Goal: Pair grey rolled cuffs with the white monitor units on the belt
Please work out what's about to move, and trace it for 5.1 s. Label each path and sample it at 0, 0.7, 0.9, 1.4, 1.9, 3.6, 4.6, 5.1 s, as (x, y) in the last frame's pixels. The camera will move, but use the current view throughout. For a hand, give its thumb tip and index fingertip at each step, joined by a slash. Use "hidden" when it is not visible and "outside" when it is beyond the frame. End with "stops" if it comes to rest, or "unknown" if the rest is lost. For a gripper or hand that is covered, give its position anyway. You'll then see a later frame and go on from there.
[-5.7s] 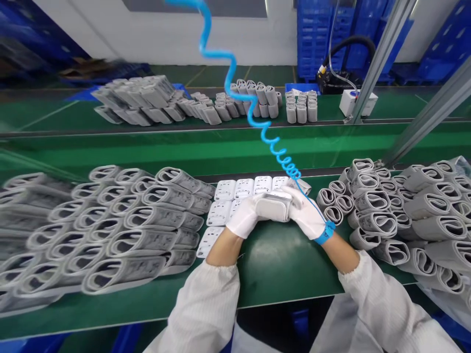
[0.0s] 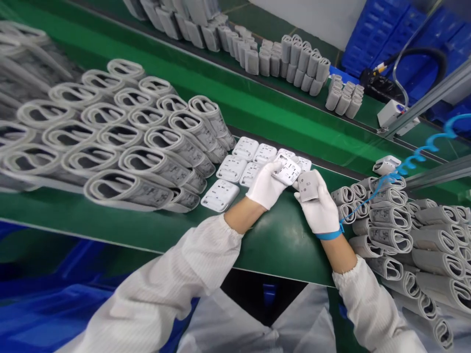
grey rolled cuff: (308, 185) (304, 190) (304, 191) (305, 190) (305, 190) (286, 196) (292, 202) (297, 174)
white monitor unit: (288, 171) (287, 179) (289, 180) (293, 183) (294, 184) (290, 182) (299, 187) (295, 163)
left hand: (284, 163)/(291, 156) (283, 161)/(300, 163) (287, 169)/(304, 166) (300, 181)/(308, 175) (305, 187)/(310, 170) (301, 187)/(297, 188) (307, 197)/(305, 190) unknown
right hand: (320, 184)/(314, 171) (309, 194)/(308, 174) (310, 195)/(308, 176) (308, 194)/(307, 175) (302, 194)/(307, 177) (330, 200)/(311, 180) (309, 198)/(308, 181) (308, 187)/(303, 172)

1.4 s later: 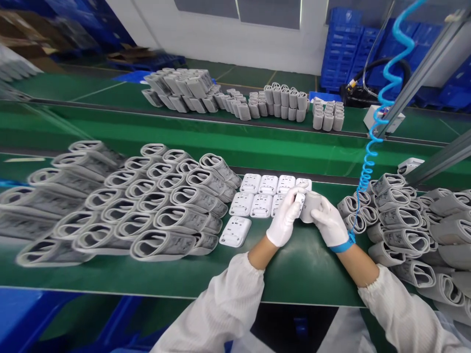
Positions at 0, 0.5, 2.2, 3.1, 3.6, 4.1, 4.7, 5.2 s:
grey rolled cuff: (311, 206) (310, 206) (292, 216) (302, 219) (301, 192) (322, 180) (342, 169) (342, 169)
white monitor unit: (299, 202) (299, 202) (294, 202) (305, 204) (298, 182) (321, 171) (344, 160) (344, 160)
left hand: (300, 201)/(308, 192) (307, 205)/(309, 187) (305, 205)/(302, 206) (312, 214)/(309, 207) unknown
right hand: (311, 211)/(309, 192) (307, 211)/(309, 194) (330, 212)/(311, 197) (314, 214)/(311, 197) (310, 205)/(303, 191) unknown

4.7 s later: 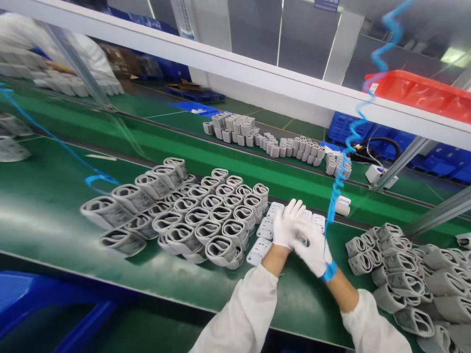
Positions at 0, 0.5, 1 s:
right hand: (293, 239)/(292, 224) (288, 252)/(286, 242) (303, 238)/(301, 233)

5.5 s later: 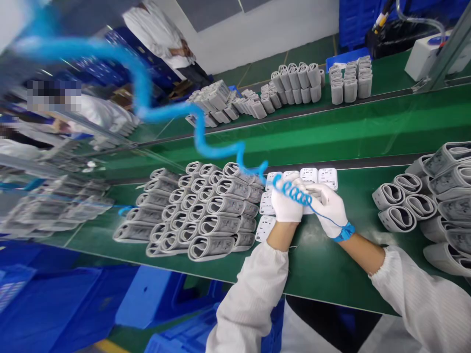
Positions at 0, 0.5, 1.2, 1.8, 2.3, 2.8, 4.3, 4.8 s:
grey rolled cuff: (397, 219) (397, 219) (397, 219) (397, 219) hidden hidden (367, 215) (373, 226)
left hand: (278, 174)/(292, 175) (281, 173)/(299, 178) (289, 174)/(297, 176) unknown
right hand: (305, 194)/(303, 189) (316, 183)/(314, 193) (310, 185)/(311, 192) (309, 187)/(311, 196) (375, 239)/(377, 218) (378, 223)/(379, 206) (384, 209)/(386, 192) unknown

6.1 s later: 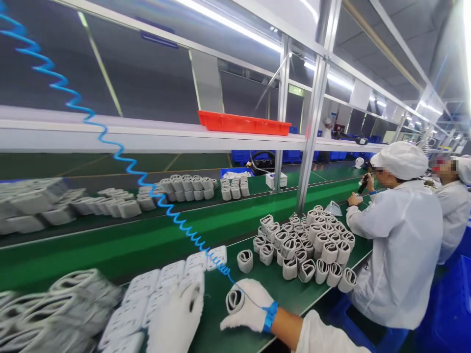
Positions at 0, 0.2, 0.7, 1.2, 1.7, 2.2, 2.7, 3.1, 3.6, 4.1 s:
grey rolled cuff: (235, 300) (233, 289) (228, 277) (233, 265) (231, 263) (217, 276) (218, 273) (217, 277) (219, 276) (218, 270)
white monitor unit: (193, 284) (193, 284) (214, 283) (220, 273) (207, 272) (192, 278) (193, 274) (194, 276) (198, 276) (206, 272)
left hand: (198, 290)/(201, 280) (200, 307)/(206, 299) (218, 298)/(205, 278) (220, 288)/(220, 265) (212, 269)/(205, 255) (185, 269)/(204, 255) (188, 271)/(208, 254) (191, 274)/(209, 255) (200, 278)/(208, 256) (206, 270)/(212, 261)
right hand: (218, 333)/(234, 301) (215, 315)/(224, 295) (225, 267)/(226, 256) (231, 256)/(233, 248) (230, 259)/(231, 248) (216, 270)/(215, 265) (217, 267)/(215, 266) (214, 273)/(214, 267) (211, 278)/(213, 271) (217, 283)/(216, 261)

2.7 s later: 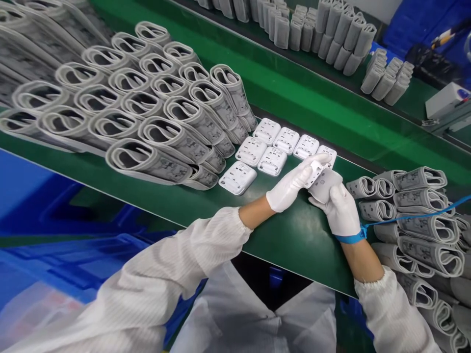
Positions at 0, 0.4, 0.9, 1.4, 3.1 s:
grey rolled cuff: (325, 186) (322, 190) (324, 191) (326, 185) (319, 196)
white monitor unit: (313, 174) (319, 182) (332, 188) (338, 180) (356, 194)
left hand: (313, 166)/(332, 158) (316, 176)/(334, 162) (319, 189)/(331, 161) (321, 176)/(323, 165) unknown
right hand: (332, 184)/(323, 172) (326, 188)/(322, 173) (321, 191)/(319, 177) (318, 195)/(331, 173) (333, 197)/(333, 175)

